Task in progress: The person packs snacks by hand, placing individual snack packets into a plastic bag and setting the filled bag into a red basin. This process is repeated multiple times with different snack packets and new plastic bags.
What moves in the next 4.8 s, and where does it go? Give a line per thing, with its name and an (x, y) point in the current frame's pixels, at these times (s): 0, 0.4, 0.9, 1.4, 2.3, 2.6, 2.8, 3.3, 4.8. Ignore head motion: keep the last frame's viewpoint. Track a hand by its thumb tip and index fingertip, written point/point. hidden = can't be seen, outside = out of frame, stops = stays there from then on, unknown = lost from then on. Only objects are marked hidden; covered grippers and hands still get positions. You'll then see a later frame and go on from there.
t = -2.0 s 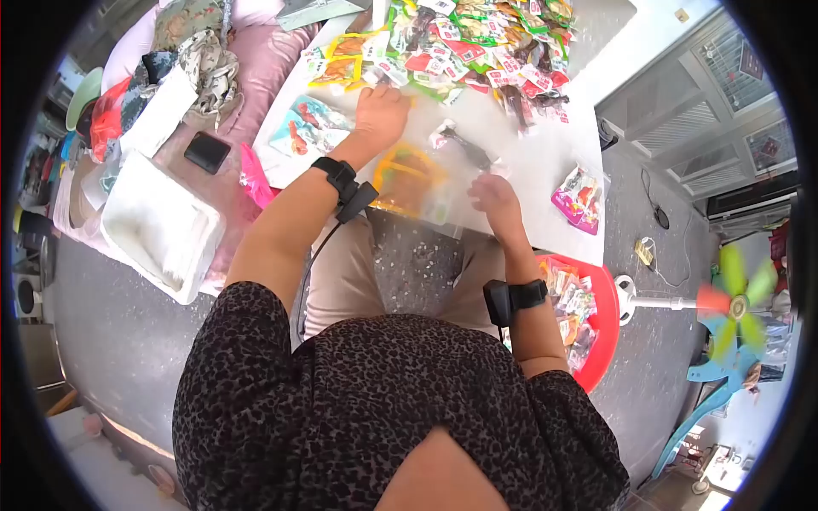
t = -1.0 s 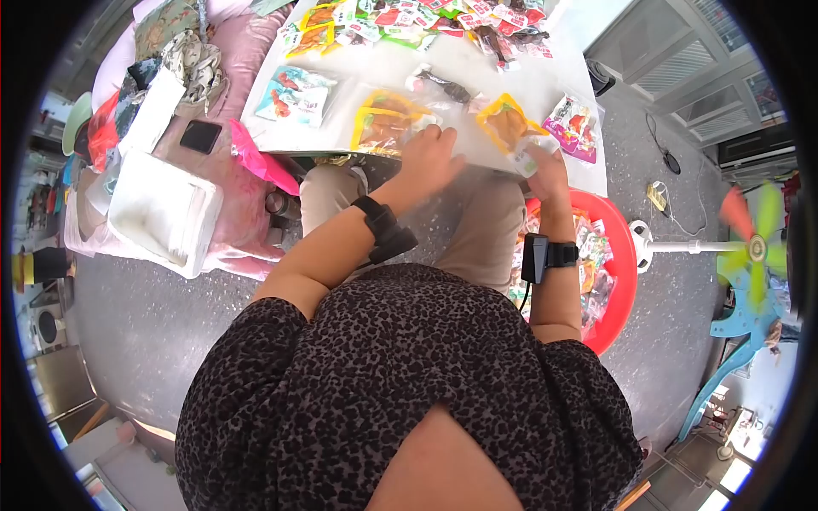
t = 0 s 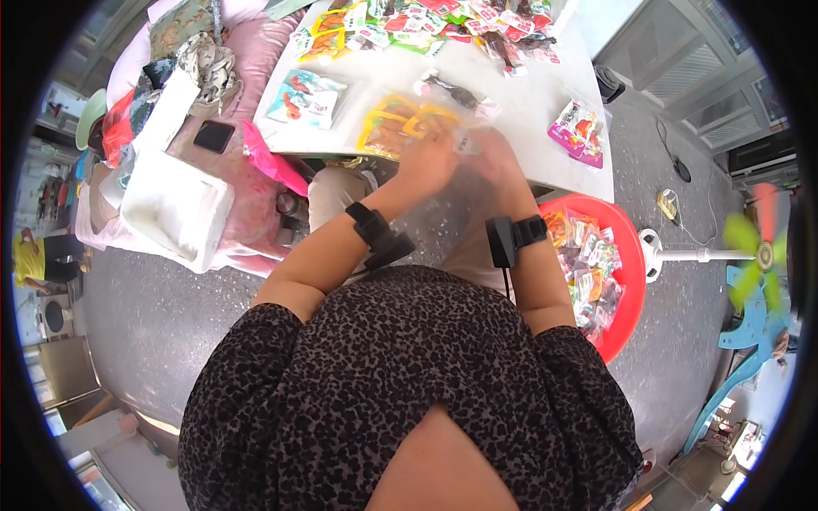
yellow snack packet: (437, 126) (416, 120) (400, 114) (401, 115) hidden hidden hidden hidden hidden
clear zip bag with yellow packets: (397, 128) (397, 125) (396, 123) (401, 124) (416, 143) (436, 151) (467, 189) (587, 263) hidden
left hand: (449, 152)/(445, 144) (451, 154)/(448, 147) (449, 149)/(444, 145) (428, 169)/(435, 153) (386, 93)/(402, 97) (416, 107)/(431, 111) (473, 140)/(483, 146) (505, 192)/(511, 194) (322, 178)/(324, 175)
right hand: (470, 127)/(465, 121) (452, 132)/(440, 119) (447, 126)/(440, 116) (475, 131)/(475, 126) (471, 123)/(471, 122) (498, 143)/(497, 136) (513, 181)/(514, 169) (611, 266)/(611, 270) (480, 196)/(486, 181)

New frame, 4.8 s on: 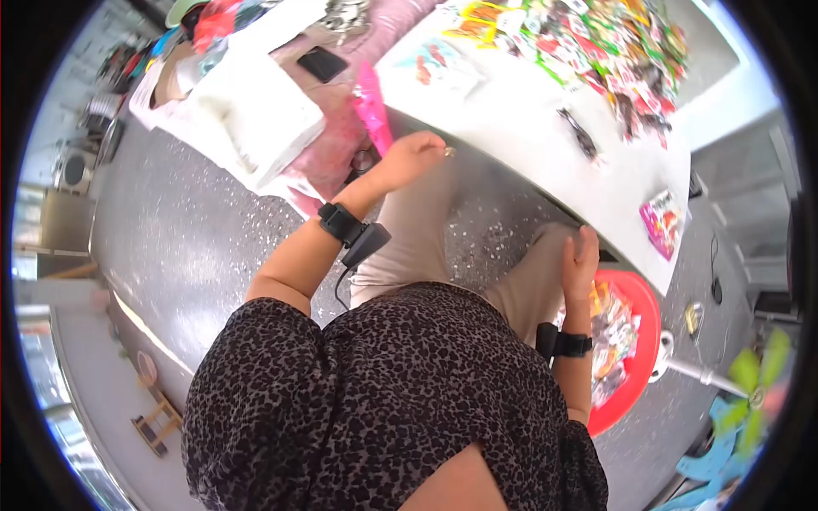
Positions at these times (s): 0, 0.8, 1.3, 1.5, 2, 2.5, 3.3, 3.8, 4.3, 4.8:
clear zip bag: hidden hidden hidden hidden (310, 90) (454, 156) (510, 124) (516, 121) (510, 128) (520, 131)
dark snack in clear wrapper: (580, 135) (580, 135) (580, 135) (580, 135) (580, 135) (580, 135) (580, 135) (581, 136) (607, 173) (589, 210)
left hand: (439, 154)/(441, 152) (274, 124)/(269, 126) (266, 133)/(268, 129) (266, 132)/(265, 133) (327, 93)/(322, 101) (505, 185)/(500, 187) (517, 153)/(514, 148) (534, 159)/(530, 156) (547, 163)/(545, 163) (557, 170)/(554, 168)
right hand: (570, 240)/(581, 230) (550, 236)/(557, 226) (551, 237)/(556, 228) (551, 237)/(557, 229) (547, 223)/(553, 215) (511, 168)/(500, 168) (535, 154)/(532, 155) (601, 169)/(601, 157) (636, 194)/(637, 187) (619, 222)/(618, 216)

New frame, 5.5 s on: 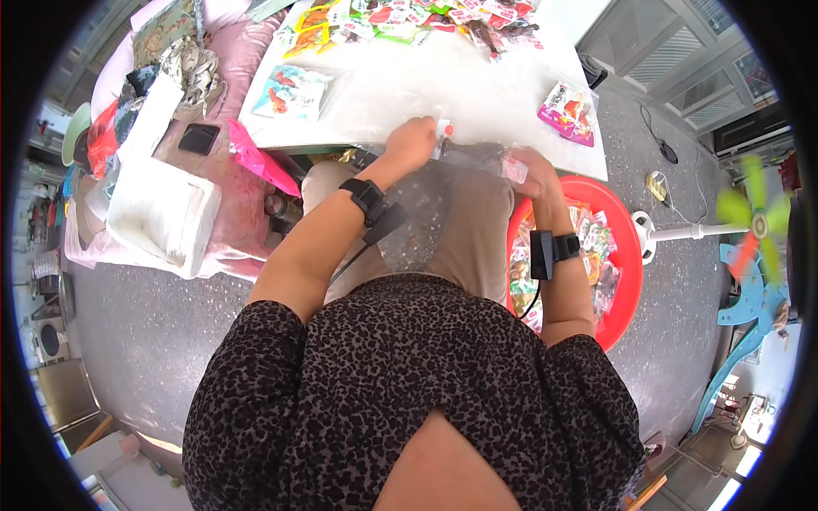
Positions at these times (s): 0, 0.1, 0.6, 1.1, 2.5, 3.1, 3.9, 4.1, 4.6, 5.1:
clear zip bag: (381, 115) (380, 115) (383, 109) (393, 108) (395, 85) (396, 85) (396, 92) (401, 92) (414, 101) (411, 104)
dark snack in clear wrapper: (479, 153) (479, 154) (469, 135) (458, 125) (396, 94) (398, 94) (399, 96) (402, 98) (412, 105) (406, 99)
dark snack in clear wrapper: (481, 34) (481, 34) (481, 34) (481, 34) (479, 27) (457, 63) (481, 84) (518, 105) (500, 123) (473, 129)
left hand: (431, 131)/(428, 132) (431, 133)/(429, 133) (424, 116)/(423, 118) (439, 121)/(437, 121) (439, 120)/(441, 114) (439, 122)/(441, 111) (440, 120)/(439, 120) (449, 114)/(447, 116) (469, 116)/(464, 115) (467, 121)/(462, 122)
right hand: (512, 149)/(506, 149) (512, 149)/(506, 148) (503, 135)/(495, 135) (486, 130)/(486, 124) (485, 58)/(497, 48) (477, 90)/(486, 86) (493, 73)/(497, 72) (540, 97)/(541, 96) (510, 134)/(510, 127) (488, 141)/(479, 143)

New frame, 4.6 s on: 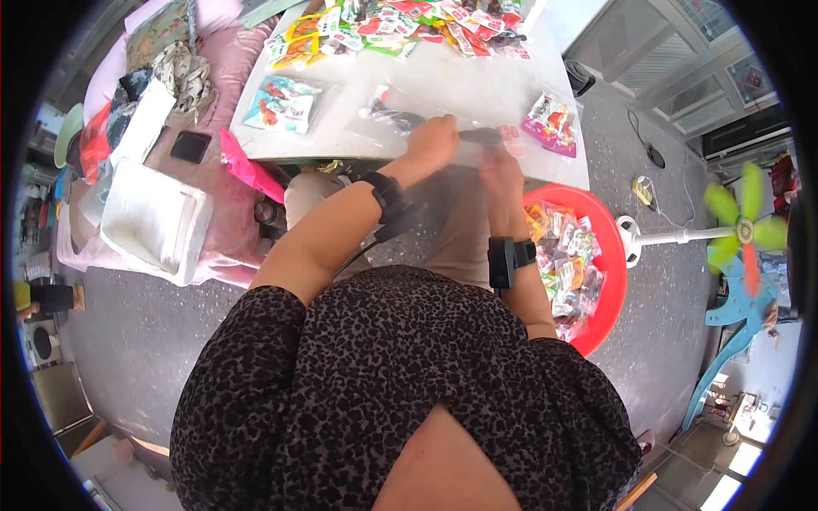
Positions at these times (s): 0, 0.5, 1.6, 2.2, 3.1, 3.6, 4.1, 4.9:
clear zip bag: (399, 118) (396, 121) (385, 98) (384, 95) (387, 108) (387, 108) (391, 111) (394, 114)
dark snack in clear wrapper: (483, 137) (454, 144) hidden hidden hidden hidden hidden hidden
dark snack in clear wrapper: (506, 41) (506, 41) (506, 41) (504, 38) (456, 114) (455, 176) (478, 181) (474, 154)
left hand: (452, 131)/(448, 130) (451, 137)/(446, 137) (427, 146)/(427, 142) (426, 148)/(425, 144) (454, 127)/(450, 111) (428, 182)/(437, 159) (421, 155)/(412, 139) (428, 137)/(425, 137)
right hand: (493, 147)/(493, 140) (470, 156)/(462, 157) (503, 58)/(506, 55) (515, 40)/(517, 40) (464, 126)/(469, 115) (488, 171)/(491, 161) (505, 188)/(502, 178) (496, 163)/(491, 154)

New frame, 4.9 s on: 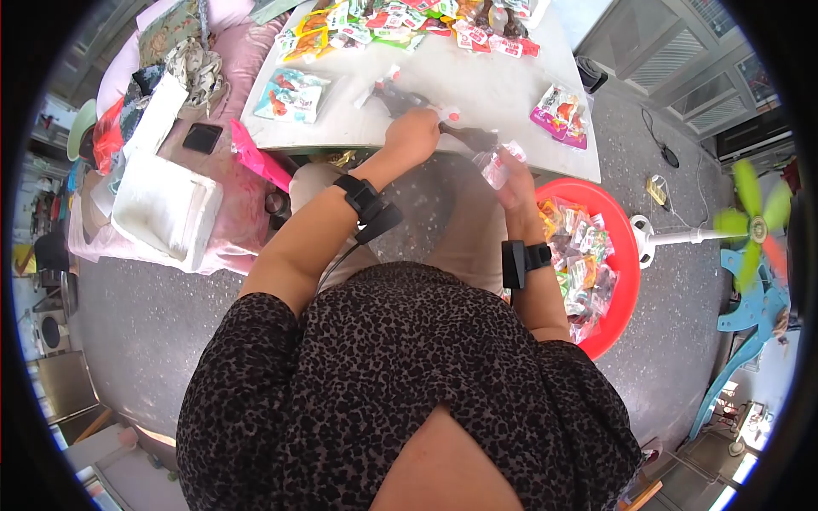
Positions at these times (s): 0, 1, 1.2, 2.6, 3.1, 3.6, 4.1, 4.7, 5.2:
clear zip bag: (399, 101) (404, 105) (402, 103) (406, 117) (397, 140) (415, 165) (415, 176) (406, 169) (414, 166)
dark snack in clear wrapper: (481, 142) (447, 120) (443, 115) hidden hidden hidden hidden hidden hidden
left hand: (433, 124)/(431, 124) (439, 140)/(438, 135) (438, 137)/(436, 133) (387, 63)/(394, 66) (367, 91)/(375, 89) (365, 137)/(372, 133) (384, 157)/(389, 150) (373, 152)/(376, 153) (400, 144)/(394, 141)
right hand: (503, 151)/(498, 142) (447, 126)/(442, 123) (449, 125)/(448, 125) (473, 90)/(488, 63) (443, 116)/(447, 97) (445, 140)/(437, 125) (463, 137)/(455, 121) (452, 135)/(444, 134) (437, 127)/(430, 126)

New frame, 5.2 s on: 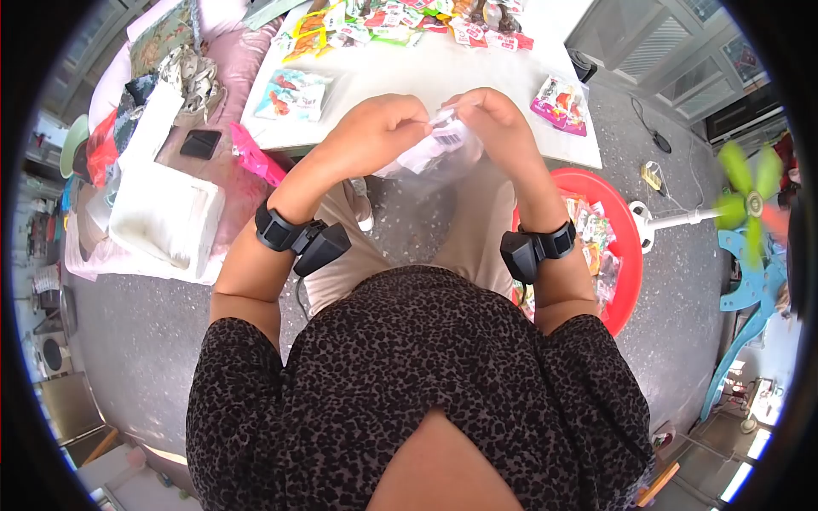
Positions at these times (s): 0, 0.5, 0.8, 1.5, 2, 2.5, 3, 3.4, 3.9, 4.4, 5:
clear zip bag: (433, 152) (438, 176) (443, 190) (492, 198) (518, 172) (564, 228) (571, 239) (557, 214) hidden hidden hidden
left hand: (423, 128)/(415, 126) (424, 137)/(418, 137) (434, 143)/(430, 143) (498, 172)/(488, 170) (531, 208)/(529, 205) (528, 213)/(534, 207) (369, 177)/(369, 171) (321, 176)/(322, 172) (275, 175)/(272, 169) (174, 218)/(161, 215) (173, 203)/(172, 206)
right hand: (458, 111)/(451, 111) (452, 135)/(448, 133) (465, 145)/(468, 148) (545, 164)/(549, 158) (549, 179)/(527, 179) (585, 247)/(581, 238) (574, 251)/(575, 249) (529, 247)/(529, 245) (476, 172)/(481, 157) (465, 178)/(466, 166) (467, 177)/(468, 166)

